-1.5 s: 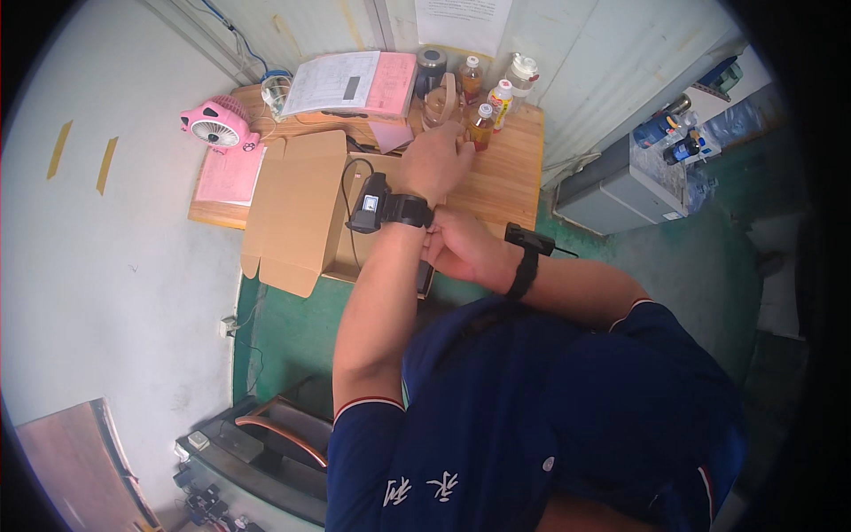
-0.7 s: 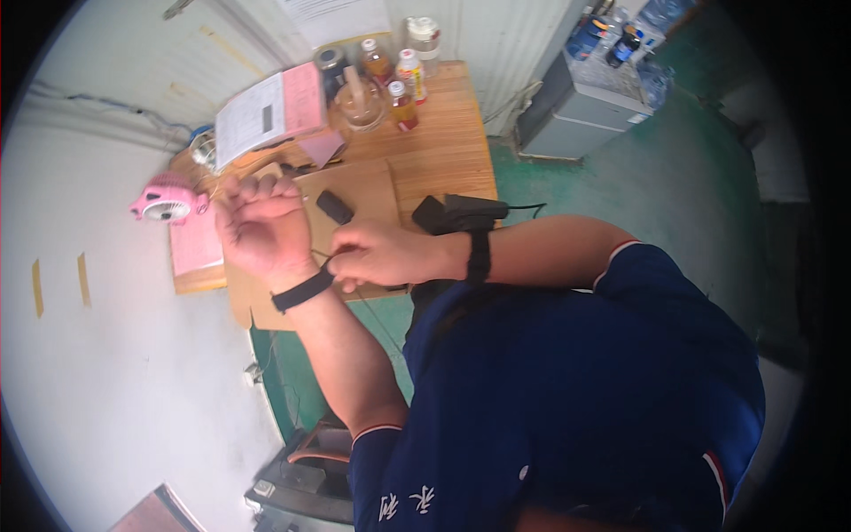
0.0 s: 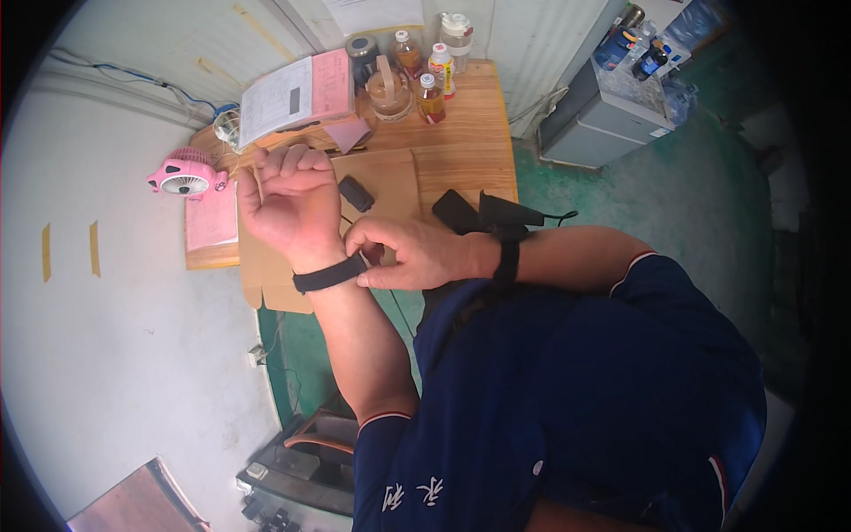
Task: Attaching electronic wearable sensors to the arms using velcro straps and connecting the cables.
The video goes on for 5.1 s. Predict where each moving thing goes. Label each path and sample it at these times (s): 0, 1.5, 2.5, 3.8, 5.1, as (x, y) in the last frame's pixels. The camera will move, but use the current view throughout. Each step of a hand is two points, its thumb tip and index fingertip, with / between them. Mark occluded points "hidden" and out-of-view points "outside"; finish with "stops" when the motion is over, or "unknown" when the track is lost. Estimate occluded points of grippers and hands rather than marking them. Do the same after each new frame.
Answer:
black wrist sensor with velcro strap: (331, 274) (337, 271) (350, 244) (350, 271) (352, 276)
left hand: (241, 172)/(255, 161) (275, 166)/(281, 171) (330, 157)/(338, 158) (348, 206)/(357, 195) (368, 253)/(360, 226)
right hand: (366, 282)/(354, 255) (369, 267)/(361, 247) (375, 229)/(373, 229) (376, 238)/(375, 234) (371, 256)/(368, 257)

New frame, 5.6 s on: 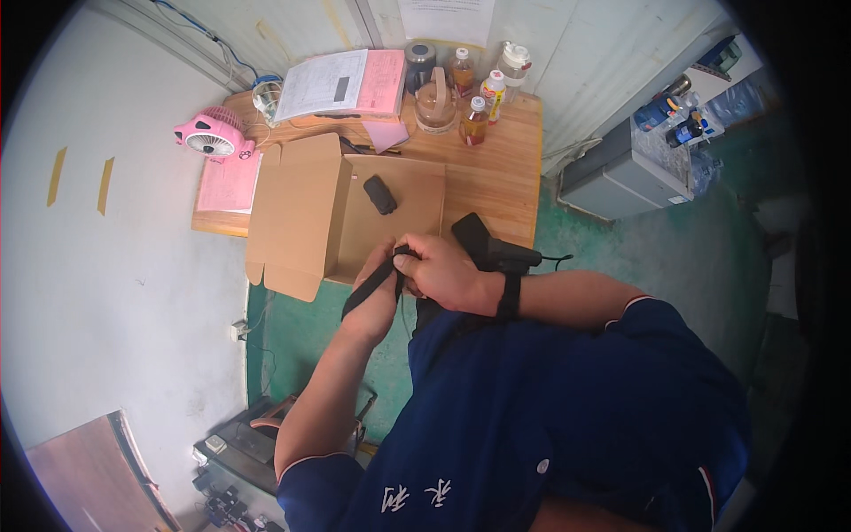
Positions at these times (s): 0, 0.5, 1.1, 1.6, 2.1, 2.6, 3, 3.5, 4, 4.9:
black wrist sensor with velcro strap: (372, 281) (386, 218) (385, 232) (391, 263) (383, 267) (397, 261) (394, 245) (377, 210) (345, 221) (346, 211)
left hand: (397, 266)/(401, 242) (419, 267)/(417, 251) (395, 256)/(385, 246) (384, 276)/(383, 265) (356, 256)/(373, 252) (373, 239)/(384, 233) (368, 228)/(376, 218) (400, 262)/(397, 242) (388, 241)/(357, 210) (380, 240)/(366, 204)
right hand: (396, 261)/(391, 264) (402, 201)/(399, 204) (394, 244)/(390, 241) (407, 234)/(400, 228) (386, 242)/(389, 249) (387, 245)/(406, 249) (394, 233)/(405, 242) (394, 202)/(388, 208) (393, 225)/(382, 225) (395, 246)/(395, 237)

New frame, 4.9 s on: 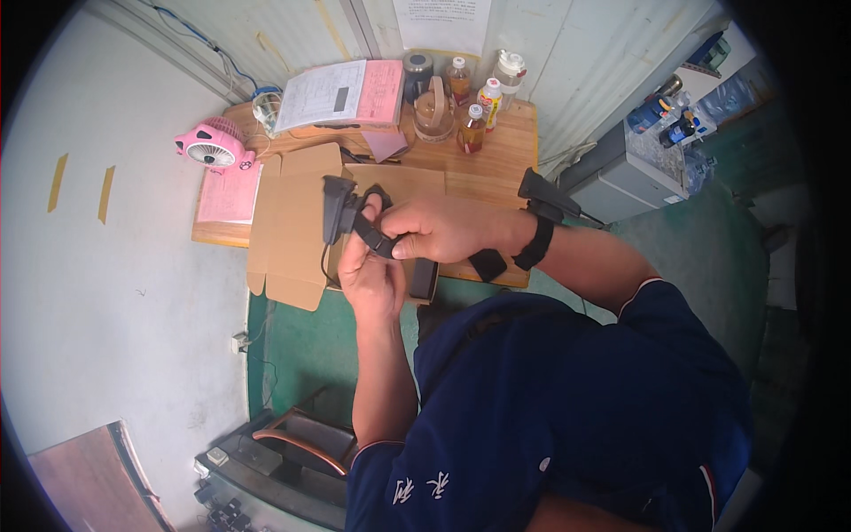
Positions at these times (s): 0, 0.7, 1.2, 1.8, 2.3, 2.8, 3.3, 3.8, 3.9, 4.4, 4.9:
black wrist sensor with velcro strap: (351, 215) (374, 179) (350, 226) (361, 224) (316, 219) (348, 204) (348, 257) (333, 254) (344, 267) (338, 285) (327, 290)
left hand: (385, 244)/(371, 208) (406, 218)/(412, 189) (400, 233)/(358, 182) (346, 209)/(380, 160) (331, 180)/(303, 154) (351, 176)/(342, 137) (302, 168)/(332, 152) (290, 140)/(329, 131) (338, 137)/(353, 137) (387, 161)/(388, 156) (246, 177)/(276, 160)
right hand: (400, 248)/(399, 240) (406, 220)/(386, 215) (408, 259)/(415, 264) (394, 253)/(398, 264) (385, 226)/(389, 221) (400, 243)/(405, 245) (391, 263)/(396, 267) (395, 275)/(395, 272) (399, 281)/(399, 277) (393, 283)/(399, 285) (394, 277)/(389, 282)

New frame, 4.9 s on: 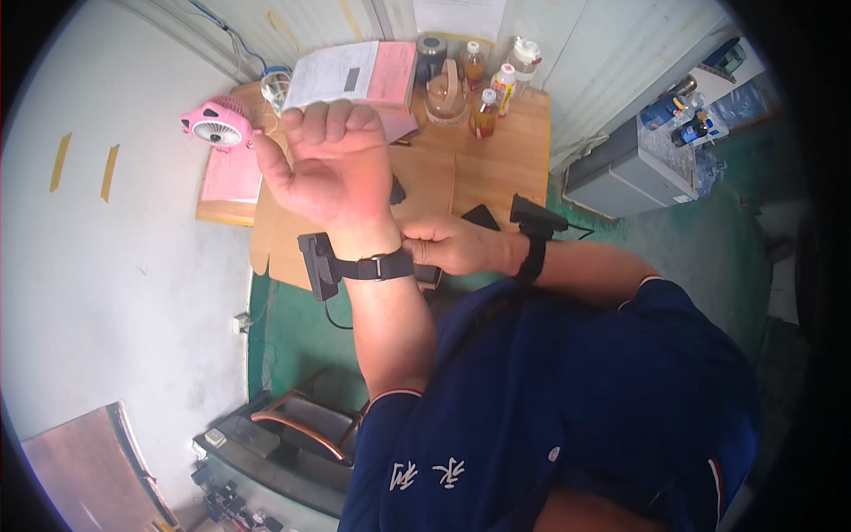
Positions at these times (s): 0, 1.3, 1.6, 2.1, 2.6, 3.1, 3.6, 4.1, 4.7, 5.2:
black wrist sensor with velcro strap: (332, 267) (354, 268) (347, 260) (345, 271) (353, 274) (363, 277) (360, 277) (357, 283) (367, 285) (365, 287)
left hand: (252, 148)/(284, 131) (400, 151)/(390, 147) (375, 130)/(381, 134) (359, 132)/(367, 132) (376, 138)/(381, 139) (395, 143)/(394, 137) (386, 136)/(388, 132) (370, 144)/(372, 138) (398, 155)/(402, 155) (382, 153)/(387, 149)
right hand: (402, 257)/(396, 263) (384, 292)/(380, 286) (403, 266)/(404, 250) (402, 269)/(404, 268) (427, 258)/(438, 252) (443, 256)/(439, 252) (429, 264)/(422, 258) (411, 280)/(415, 273) (420, 295)/(429, 292) (415, 283)/(422, 274)

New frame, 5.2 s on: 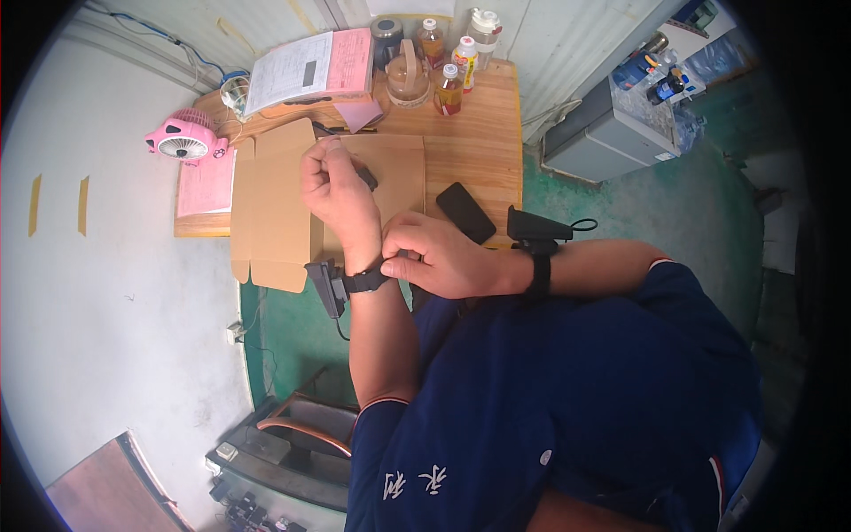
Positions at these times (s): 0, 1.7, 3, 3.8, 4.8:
black wrist sensor with velcro strap: (339, 286) (339, 300) (330, 269) (348, 251) (209, 213)
left hand: (338, 145)/(344, 141) (317, 164)/(321, 163) (325, 99)/(354, 85) (447, 98)/(441, 99) (146, 40)/(149, 44)
right hand: (390, 275)/(396, 264) (400, 297)/(403, 288) (397, 237)/(360, 240) (375, 248)/(349, 217) (331, 282)/(313, 285)

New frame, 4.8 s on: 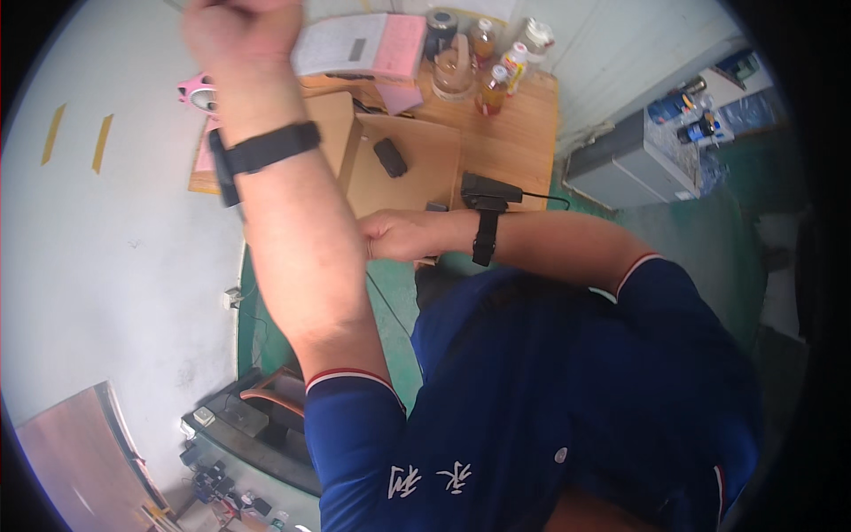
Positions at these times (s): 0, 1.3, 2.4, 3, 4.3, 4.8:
black wrist sensor with velcro strap: (245, 157) (255, 317) (269, 364) (250, 265) (326, 140) (211, 207)
left hand: outside (335, 142)/(345, 135) (258, 275)/(265, 271) (172, 101)/(182, 89) outside unknown
right hand: (353, 254)/(333, 255) (393, 230)/(393, 230) (402, 232)/(402, 232) (358, 262)/(351, 267) (418, 317)/(419, 313) (397, 308)/(383, 311)

